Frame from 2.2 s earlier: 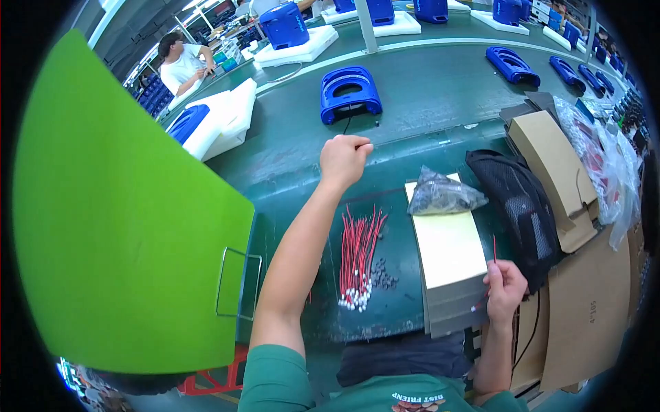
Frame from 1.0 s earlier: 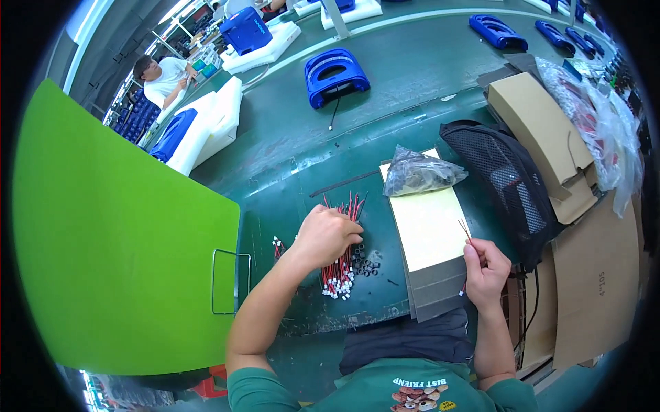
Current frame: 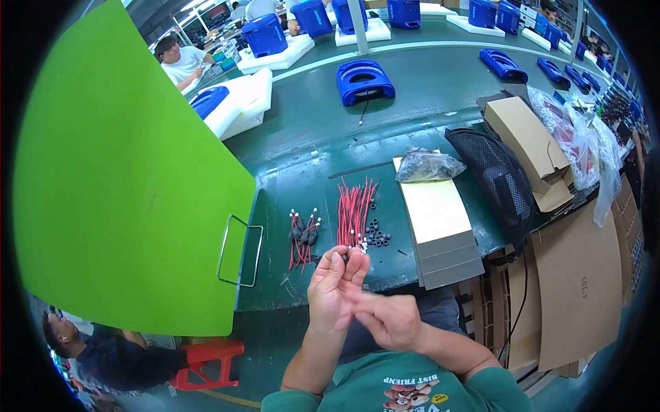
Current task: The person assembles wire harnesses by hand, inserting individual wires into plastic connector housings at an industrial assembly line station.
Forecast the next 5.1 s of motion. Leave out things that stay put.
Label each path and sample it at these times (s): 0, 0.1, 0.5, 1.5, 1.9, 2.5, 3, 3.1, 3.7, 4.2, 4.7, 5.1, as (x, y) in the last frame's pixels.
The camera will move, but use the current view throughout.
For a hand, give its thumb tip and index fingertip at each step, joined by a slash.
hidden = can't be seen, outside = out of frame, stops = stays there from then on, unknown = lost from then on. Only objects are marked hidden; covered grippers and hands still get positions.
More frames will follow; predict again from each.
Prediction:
red and black wire with white connector: (383, 290) (365, 301) (369, 296) (403, 295) (410, 289) (402, 282) (398, 278) (400, 279) (396, 281) (406, 297) (410, 307) (403, 267)
small black ferrite ring: (345, 257) (346, 263) (358, 273) (391, 292) (403, 299) (390, 285) (391, 283) (395, 286) (398, 285) (404, 304) (405, 284) (405, 269)
left hand: (332, 256)/(343, 249) (332, 262)/(344, 254) (344, 272)/(356, 262) (395, 293)/(405, 290) (394, 294)/(400, 292) (380, 282)/(386, 280) (382, 280)/(387, 275) (382, 284)/(389, 276) (387, 285)/(395, 279) (400, 303)/(407, 299) (407, 318)/(404, 315) (404, 276)/(414, 275)
right hand: (362, 311)/(363, 303) (365, 315)/(366, 311) (373, 304)/(373, 309) (404, 284)/(399, 283) (437, 257)/(424, 260) (410, 296)/(418, 295) (401, 297)/(405, 288) (401, 300)/(405, 289) (401, 294)/(406, 286) (418, 267)/(418, 270) (423, 281)/(421, 287) (420, 302)/(419, 296)

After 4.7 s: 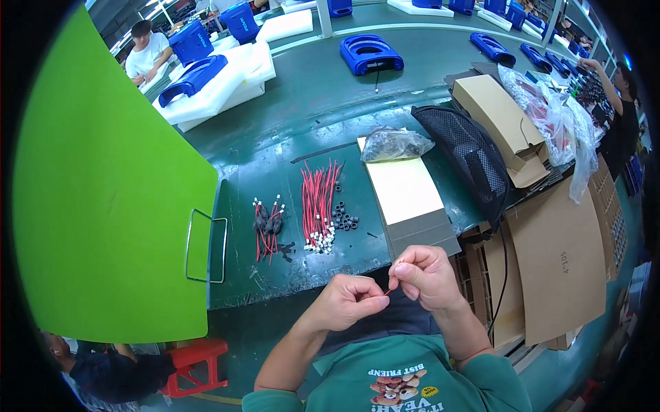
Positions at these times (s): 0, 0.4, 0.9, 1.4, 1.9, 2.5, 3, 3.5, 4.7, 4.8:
red and black wire with white connector: (388, 293) (376, 251) (389, 250) (388, 250) (388, 250) (388, 250) (387, 257) (386, 276) (389, 253) (389, 252)
small black ferrite ring: (380, 269) (379, 253) (386, 244) (384, 245) (384, 245) (386, 250) (383, 262) hidden hidden hidden
dark gray adhesive foam patch: (402, 229) (402, 229) (403, 227) (403, 226) (404, 225) (421, 271) (399, 275) (405, 267) (388, 260) (387, 258)
left hand: (386, 304)/(383, 301) (379, 261)/(389, 258) (390, 248)/(394, 249) (387, 248)/(390, 250) (388, 248)/(390, 252) (388, 255)/(392, 252) (390, 269)/(394, 260) (377, 274)/(379, 258) (378, 254)/(379, 249) (378, 253)/(378, 247)
right hand: (399, 264)/(397, 271) (399, 287)/(396, 280) (396, 228)/(394, 222) (399, 230)/(397, 222) (402, 218)/(404, 210) (422, 252)/(415, 223) (395, 261)/(388, 224) (409, 246)/(406, 240) (399, 258)/(399, 242) (398, 259)/(399, 241)

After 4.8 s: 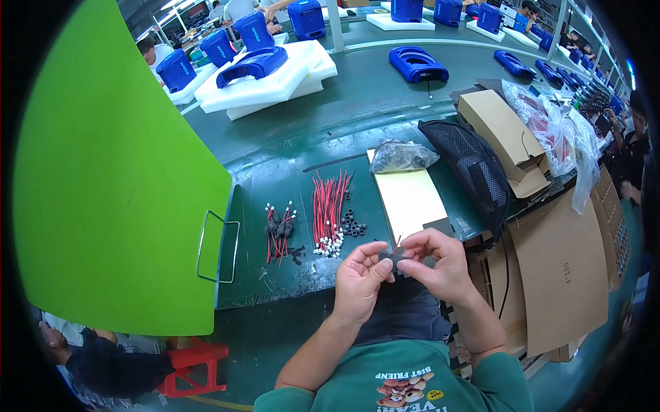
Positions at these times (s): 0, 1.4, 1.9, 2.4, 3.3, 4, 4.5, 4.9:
red and black wire with white connector: (395, 255) (391, 261) (390, 260) (391, 266) (359, 257) (273, 223) (270, 223) (263, 224)
dark gray adhesive foam patch: (393, 261) (391, 269) (390, 264) (384, 274) (354, 268) (298, 241) (269, 226) (263, 226)
left hand: (384, 256)/(385, 252) (377, 261)/(388, 263) (383, 262)/(388, 268) (373, 255)/(385, 273) (354, 266)/(364, 277) (270, 229)/(270, 231) stops
right hand: (404, 262)/(405, 245) (398, 262)/(397, 248) (398, 261)/(398, 253) (393, 272)/(389, 265) (357, 262)/(358, 263) (342, 260)/(345, 253) stops

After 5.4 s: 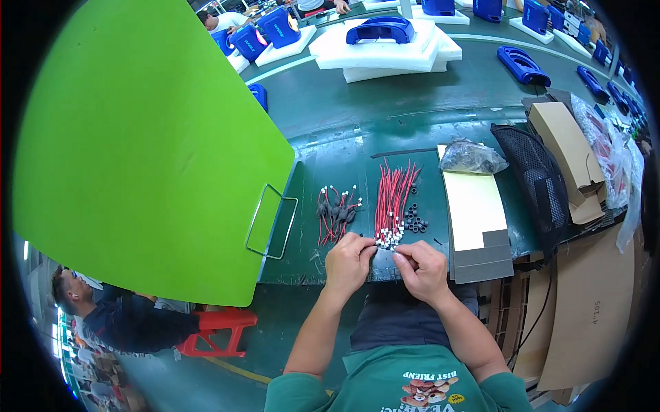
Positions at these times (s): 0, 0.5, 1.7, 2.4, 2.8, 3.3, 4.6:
red and black wire with white connector: hidden (375, 226) (475, 264) (448, 273) (448, 275) (446, 283) (435, 294)
small black ferrite ring: hidden hidden hidden (427, 246) (428, 253) (433, 263) hidden
left hand: (375, 247)/(372, 238) (370, 249)/(367, 246) (423, 227)/(422, 222) (420, 239)/(430, 238) (420, 248)/(429, 242) (426, 256)/(433, 248) (427, 273)/(432, 273)
right hand: (399, 253)/(402, 250) (401, 255)/(404, 249) (477, 253)/(469, 246) (450, 273)/(444, 273) (449, 274)/(445, 279) (444, 274)/(440, 280) (439, 283)/(442, 275)

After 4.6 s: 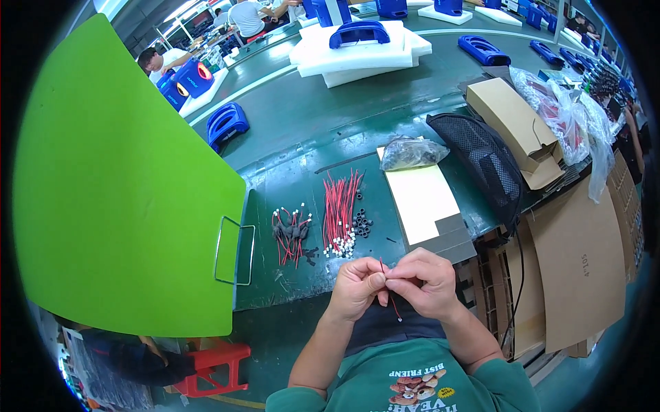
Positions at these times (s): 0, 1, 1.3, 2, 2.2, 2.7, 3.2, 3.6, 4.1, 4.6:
red and black wire with white connector: (391, 291) (388, 287) (399, 278) (392, 284) (391, 275) (390, 267) (390, 264) (390, 271) (393, 283) (397, 286)
small black ferrite ring: hidden hidden (396, 282) (383, 277) (384, 277) (384, 271) (385, 269) (390, 273) (393, 286) (396, 293)
left hand: (379, 273)/(384, 272) (386, 278)/(395, 276) (394, 281)/(403, 278) (373, 271)/(374, 274) (374, 273)/(376, 276) (375, 272)/(377, 268) (374, 270)/(381, 265) (376, 273)/(385, 268) (385, 280)/(394, 276) (392, 291)/(401, 287)
right hand: (392, 280)/(392, 272) (403, 268)/(395, 264) (408, 251)/(405, 257) (404, 285)/(406, 280) (400, 282)/(402, 279) (396, 276)/(396, 272) (394, 279)/(394, 271) (398, 281)/(400, 273) (397, 276)/(397, 268) (406, 245)/(406, 253)

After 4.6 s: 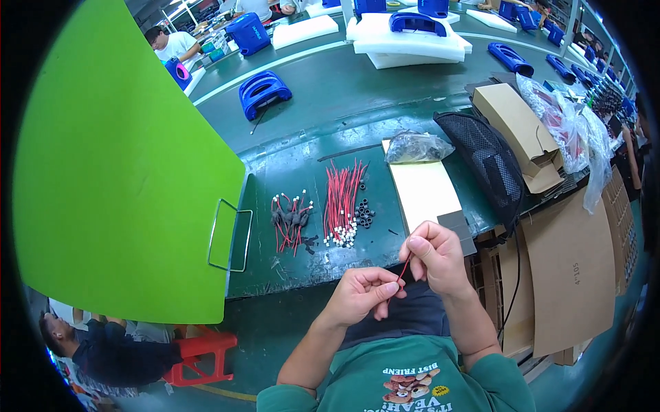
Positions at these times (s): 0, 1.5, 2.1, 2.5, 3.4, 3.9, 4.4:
red and black wire with white connector: (400, 278) (424, 223) (414, 221) (417, 221) (425, 237) (424, 244) (417, 248)
small black ferrite ring: (398, 285) (426, 220) (414, 219) (417, 219) hidden hidden hidden
dark gray adhesive foam patch: (452, 220) hidden (447, 221) (491, 189) (433, 228) (430, 229) (422, 238)
left hand: (395, 283)/(403, 280) (421, 228)/(423, 229) (415, 225)/(417, 227) (418, 227)/(419, 227) (430, 242)/(435, 232) (414, 242)/(419, 235) (405, 246)/(410, 245)
right hand: (413, 236)/(411, 245) (448, 216)/(445, 207) (449, 221)/(450, 219) (510, 198)/(507, 189) (507, 271)/(469, 221) (496, 276)/(462, 222) (422, 270)/(424, 259)

